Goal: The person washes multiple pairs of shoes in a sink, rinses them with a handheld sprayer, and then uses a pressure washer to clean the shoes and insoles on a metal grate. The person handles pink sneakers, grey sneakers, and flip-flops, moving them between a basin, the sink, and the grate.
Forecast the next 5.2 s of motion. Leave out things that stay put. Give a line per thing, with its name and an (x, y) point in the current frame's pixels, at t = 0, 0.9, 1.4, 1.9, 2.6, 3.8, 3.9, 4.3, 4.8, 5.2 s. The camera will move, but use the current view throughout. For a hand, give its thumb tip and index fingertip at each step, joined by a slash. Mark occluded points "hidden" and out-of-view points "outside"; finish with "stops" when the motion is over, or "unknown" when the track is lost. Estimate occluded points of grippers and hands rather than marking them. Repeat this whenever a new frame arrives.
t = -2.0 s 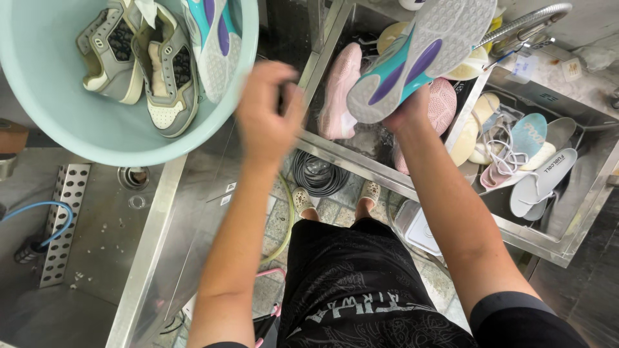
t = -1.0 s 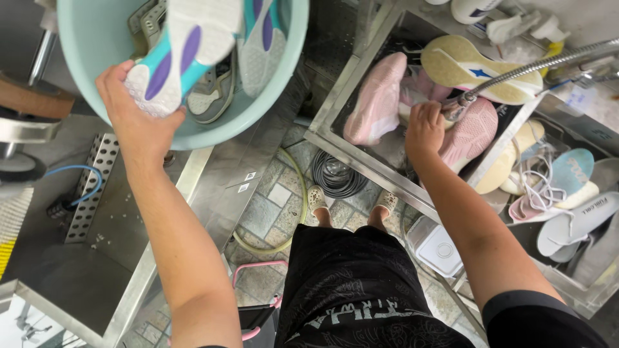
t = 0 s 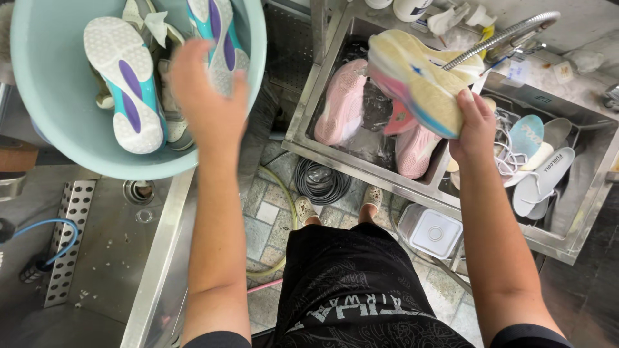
pink and blue sneaker with yellow sole: (418, 82) (150, 42) (164, 72) (168, 118) (156, 132) stops
white sneaker with black patterned sole: hidden hidden hidden (362, 154) (316, 220) (332, 140) (329, 130) (320, 112) (328, 106) (330, 115)
white sneaker with black patterned sole: hidden hidden hidden hidden hidden (363, 161) (361, 158) (352, 145) stops
pale pink sneaker: (418, 145) (418, 145) (418, 145) (418, 145) (418, 145) (418, 145) (418, 145) (376, 149) (376, 154) (375, 174)
left hand: (240, 76)/(211, 48) (183, 102)/(107, 50) (166, 129)/(142, 112) (202, 161)/(192, 150) (350, 219)/(334, 182) (324, 134)/(326, 130) (316, 127)/(314, 125) (341, 157)/(294, 135) (326, 152)/(301, 139) (330, 169)/(297, 139)
right hand: (463, 96)/(457, 90) (374, 128)/(394, 108) (368, 95)/(398, 65) (369, 155)/(399, 146) (373, 190)/(353, 167) (352, 190)/(361, 164) (347, 188)/(355, 160) (357, 177)/(398, 152) (352, 176)/(383, 158) (393, 169)/(404, 158)

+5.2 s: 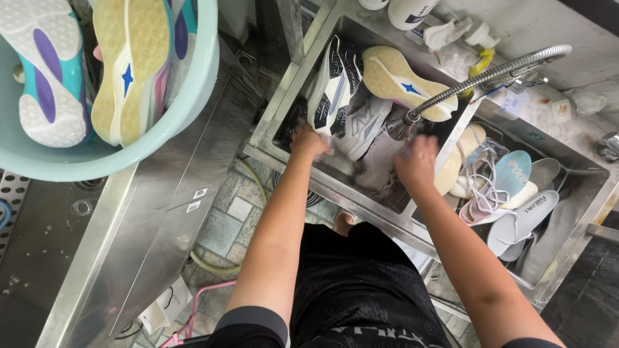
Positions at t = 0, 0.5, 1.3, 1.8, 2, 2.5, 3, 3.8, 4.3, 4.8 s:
pink and blue sneaker with yellow sole: (408, 85) (382, 84) (370, 85) (370, 85) (370, 85) (370, 85) (370, 85) (381, 82) (440, 118) (435, 192)
white sneaker with black patterned sole: (336, 87) (314, 79) (306, 80) (297, 93) (305, 89) stops
white sneaker with black patterned sole: (364, 128) (364, 128) (364, 128) (335, 144) (341, 139) (342, 132) (361, 109) (371, 106) (377, 104) (377, 104)
pale pink sneaker: (326, 136) (326, 136) (326, 136) (326, 136) (325, 134) (314, 146) (313, 148) (346, 128) (347, 133) (352, 159)
pale pink sneaker: (381, 159) (381, 159) (369, 160) (334, 183) stops
left hand: (331, 152)/(299, 117) (326, 115)/(296, 91) (314, 113)/(279, 118) (315, 120)/(275, 125) (327, 142)/(277, 125) (321, 142)/(297, 140) (304, 151)/(287, 153) (322, 160)/(321, 132) (323, 162)/(320, 139) (382, 199)/(386, 189)
right hand: (399, 157)/(412, 146) (405, 118)/(399, 86) (358, 147)/(361, 124) (335, 169)/(335, 141) (339, 163)/(340, 133) (349, 154)/(352, 125) (348, 140)/(345, 131) (402, 113)/(412, 76) (450, 126)/(451, 120) (433, 221)/(418, 194)

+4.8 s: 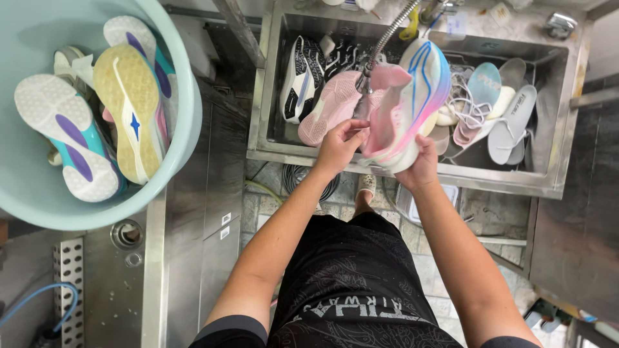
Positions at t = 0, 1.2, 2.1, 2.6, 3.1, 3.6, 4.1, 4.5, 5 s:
pink and blue sneaker with yellow sole: (132, 111) (132, 111) (52, 116) (268, 99) (308, 82) (316, 90) (300, 86) (304, 86) (309, 91)
pink and blue sneaker with yellow sole: (410, 106) (398, 106) (392, 83) (365, 105) (372, 102) (374, 93) (368, 83) (382, 81) (380, 80)
left hand: (367, 134)/(367, 125) (362, 144)/(358, 124) (75, 155)/(3, 121) (232, 137)/(255, 117) (300, 126)/(291, 88) (315, 134)/(310, 100) (294, 130)/(287, 99) (302, 128)/(294, 100) (310, 135)/(299, 110)
right hand: (420, 137)/(399, 121) (391, 121)/(391, 109) (390, 76)/(422, 64) (365, 120)/(378, 96) (363, 139)/(378, 106) (356, 129)/(361, 103) (355, 131)/(361, 99) (359, 126)/(368, 86) (354, 126)/(367, 89)

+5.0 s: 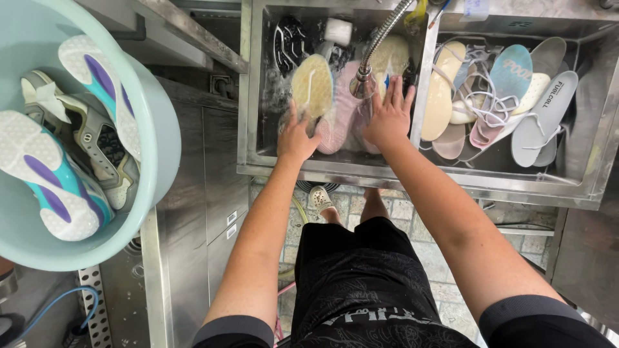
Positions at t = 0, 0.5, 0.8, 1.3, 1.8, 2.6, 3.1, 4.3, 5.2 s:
pink and blue sneaker with yellow sole: (311, 91) (321, 83) (309, 79) (349, 92) stops
pink and blue sneaker with yellow sole: (389, 72) (409, 77) (400, 64) stops
bunch of insoles and shoelaces: (501, 99) (501, 99) (501, 99) (481, 79) (485, 86) (455, 78) (468, 77) (466, 97) (539, 128)
left hand: (319, 135)/(307, 109) (319, 127)/(308, 101) (304, 120)/(294, 96) (455, 108)/(487, 78) (440, 102)/(441, 95) (432, 81)/(403, 70) (448, 67)/(451, 76) (442, 96)/(444, 93) (522, 130)/(513, 110)
right hand: (367, 122)/(379, 80) (384, 130)/(394, 103) (488, 147)/(491, 142) (476, 133)/(498, 101) (488, 119)/(518, 104) (467, 80)/(445, 90) (468, 76)/(442, 81) (506, 113)/(507, 74) (544, 156)/(536, 124)

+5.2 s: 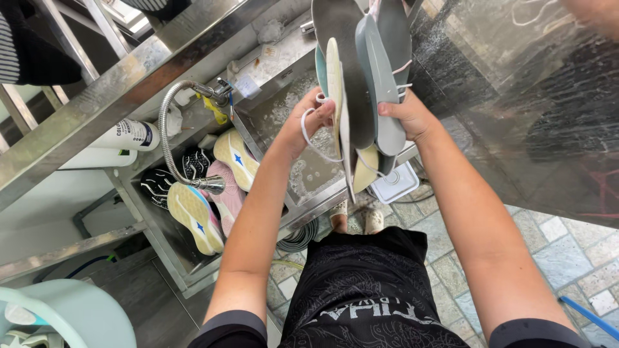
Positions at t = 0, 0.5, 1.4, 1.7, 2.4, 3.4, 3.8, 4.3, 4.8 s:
bunch of insoles and shoelaces: (360, 92) (449, 102) outside outside (559, 35) (536, 21) (545, 26) (594, 27) (594, 27)
left hand: (334, 105)/(339, 90) (457, 134)/(442, 109) outside outside/(603, 5) (500, 75)/(498, 60) (526, 103)/(530, 100) (594, 0)/outside (516, 59)/(526, 58) (393, 50)/(362, 50)
right hand: (379, 108)/(370, 86) (479, 135)/(467, 99) outside outside (599, 25)/(611, 5) (600, 66)/(600, 55) (615, 6)/(608, 6) outside (571, 69)/(568, 55)

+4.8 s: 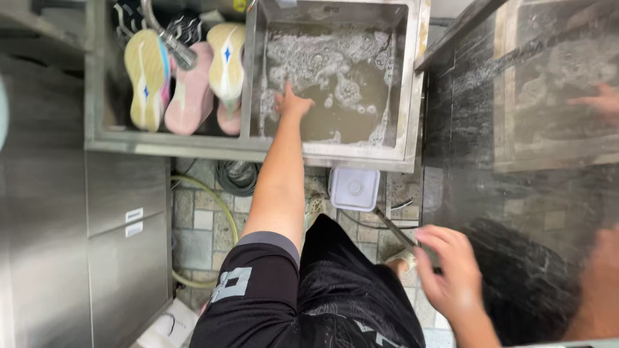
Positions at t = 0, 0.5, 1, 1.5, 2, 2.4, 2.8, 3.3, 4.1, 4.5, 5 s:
bunch of insoles and shoelaces: (462, 206) (462, 206) (462, 206) (462, 206) (462, 206) (462, 206) (460, 151) (476, 143) (534, 140) stops
black spray gun with yellow trigger: outside outside outside outside outside (595, 136) (587, 152) (545, 141) stops
white cup: (513, 26) (513, 26) (513, 26) (513, 26) (513, 26) (513, 26) (513, 26) (513, 26) (544, 61) (567, 95) (573, 89)
left hand: (316, 104)/(289, 83) (347, 113)/(341, 96) (313, 105)/(309, 105) (282, 94)/(274, 84) (353, 120)/(357, 104) (552, 171)/(563, 160) (473, 136)/(469, 122) (483, 140)/(486, 120) (544, 2)/outside outside outside
right hand: (419, 252)/(422, 238) (348, 187)/(357, 145) (354, 184)/(356, 146) (330, 235)/(315, 205) (498, 180)/(496, 167) (564, 168)/(582, 157) (593, 177)/outside (607, 95)/outside (597, 67)/outside outside outside

